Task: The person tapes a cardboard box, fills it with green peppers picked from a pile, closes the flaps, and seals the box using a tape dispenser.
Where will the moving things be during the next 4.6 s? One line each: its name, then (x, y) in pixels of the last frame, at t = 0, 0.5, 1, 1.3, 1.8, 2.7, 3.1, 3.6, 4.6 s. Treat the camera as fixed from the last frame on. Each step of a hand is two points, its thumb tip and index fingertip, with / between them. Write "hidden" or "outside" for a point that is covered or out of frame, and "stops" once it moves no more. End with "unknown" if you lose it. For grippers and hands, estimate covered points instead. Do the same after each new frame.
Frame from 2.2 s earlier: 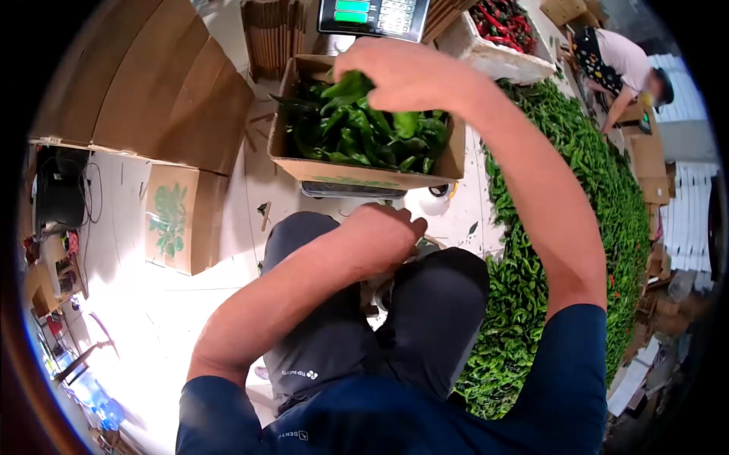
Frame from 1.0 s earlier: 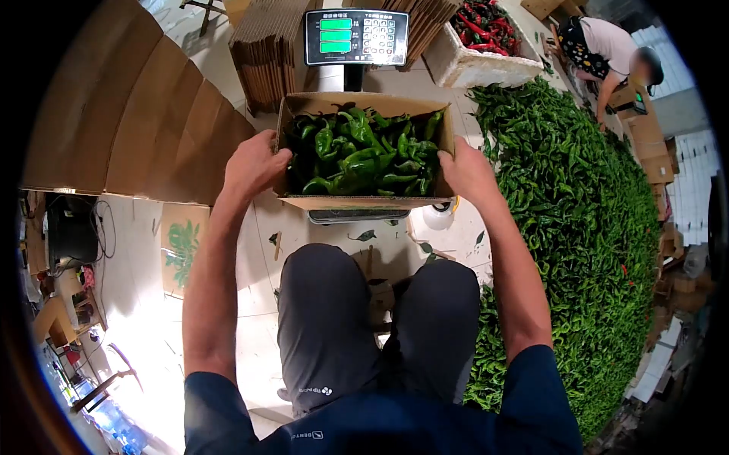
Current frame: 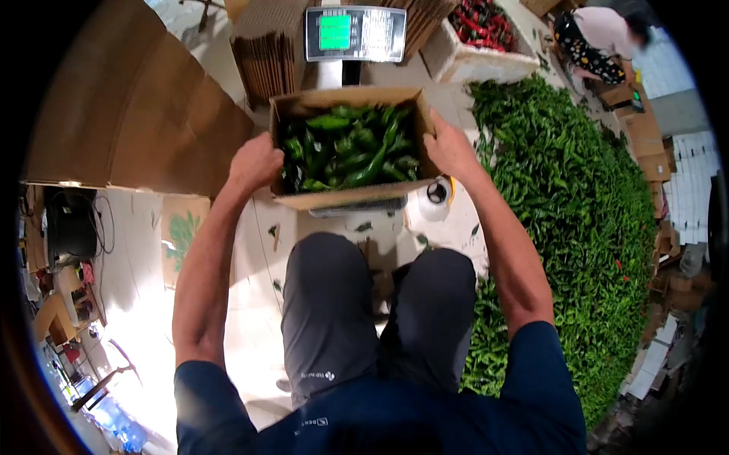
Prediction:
cardboard box of green peppers: (352, 148) (355, 143) (355, 145) (347, 151) (338, 145) (339, 146) (350, 152) (352, 156) (348, 148)
left hand: (273, 148)/(266, 146) (271, 150)/(266, 147) (269, 149)/(265, 144) (268, 152)/(262, 146) (273, 134)/(267, 96) (250, 134)/(250, 115) (320, 174)/(330, 121) (340, 192)/(358, 140) (291, 137)/(299, 110)
right hand: (431, 130)/(434, 105) (439, 135)/(440, 113) (445, 129)/(439, 109) (448, 132)/(452, 113) (403, 141)/(410, 121) (500, 238)/(511, 228) (427, 133)/(430, 120) (416, 130)/(421, 113) (443, 98)/(435, 112)

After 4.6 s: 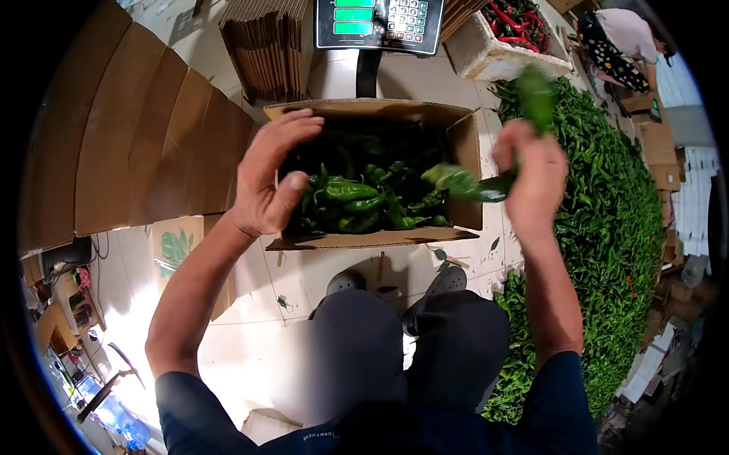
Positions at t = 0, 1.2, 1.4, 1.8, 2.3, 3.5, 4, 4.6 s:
pair of green peppers: (507, 154) (494, 166) (557, 197) (402, 203) (402, 203) hidden hidden hidden
long-stemmed green pepper: hidden hidden hidden hidden hidden (419, 181) (399, 197) (399, 197)
left hand: (302, 173)/(312, 126) (272, 163)/(285, 106) (268, 163)/(279, 110) (268, 155)/(277, 110) (270, 163)/(278, 114) (302, 177)/(311, 125) (366, 211)/(372, 135) (388, 215)/(389, 144)
right hand: (518, 131)/(501, 145) (503, 164)/(501, 158) (565, 181)/(552, 173) (495, 189)/(525, 179) (532, 301)/(545, 291) (422, 178)/(412, 148) (428, 204)/(431, 193) (416, 159)/(421, 153)

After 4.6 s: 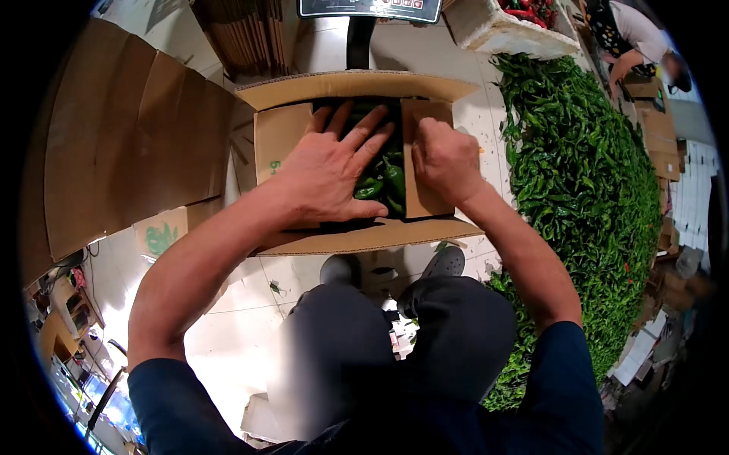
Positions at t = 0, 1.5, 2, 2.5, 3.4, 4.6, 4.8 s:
cardboard box of green peppers: (358, 162) (351, 167) (350, 159) (350, 158) (354, 163) (337, 160) (336, 161)
left hand: (384, 204)/(385, 123) (381, 193)/(384, 128) (369, 176)/(372, 115) (377, 170)/(368, 103) (390, 124)/(357, 90) (353, 116)/(352, 89) (322, 96)/(311, 69)
right hand: (416, 139)/(421, 132) (402, 243)/(400, 184) (390, 150)/(400, 109) (396, 122)/(414, 85) (453, 104)/(454, 90) (360, 139)/(365, 91) (347, 147)/(342, 99)

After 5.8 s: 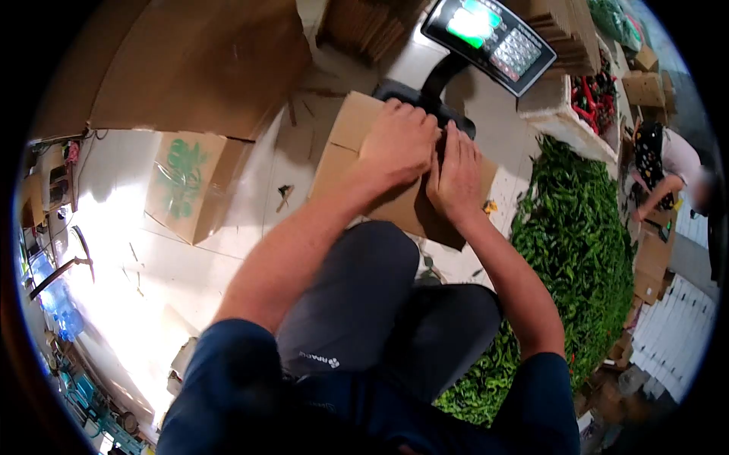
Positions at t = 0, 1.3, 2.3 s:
cardboard box of green peppers: (399, 171) (396, 167) (374, 180)
yellow tape dispenser: (490, 207) (449, 196) (451, 171)
left hand: (436, 140)/(431, 126) (435, 144)/(431, 124) (413, 137)/(412, 148)
right hand: (431, 158)/(445, 126) (462, 213)/(490, 180) (458, 198)/(478, 165)

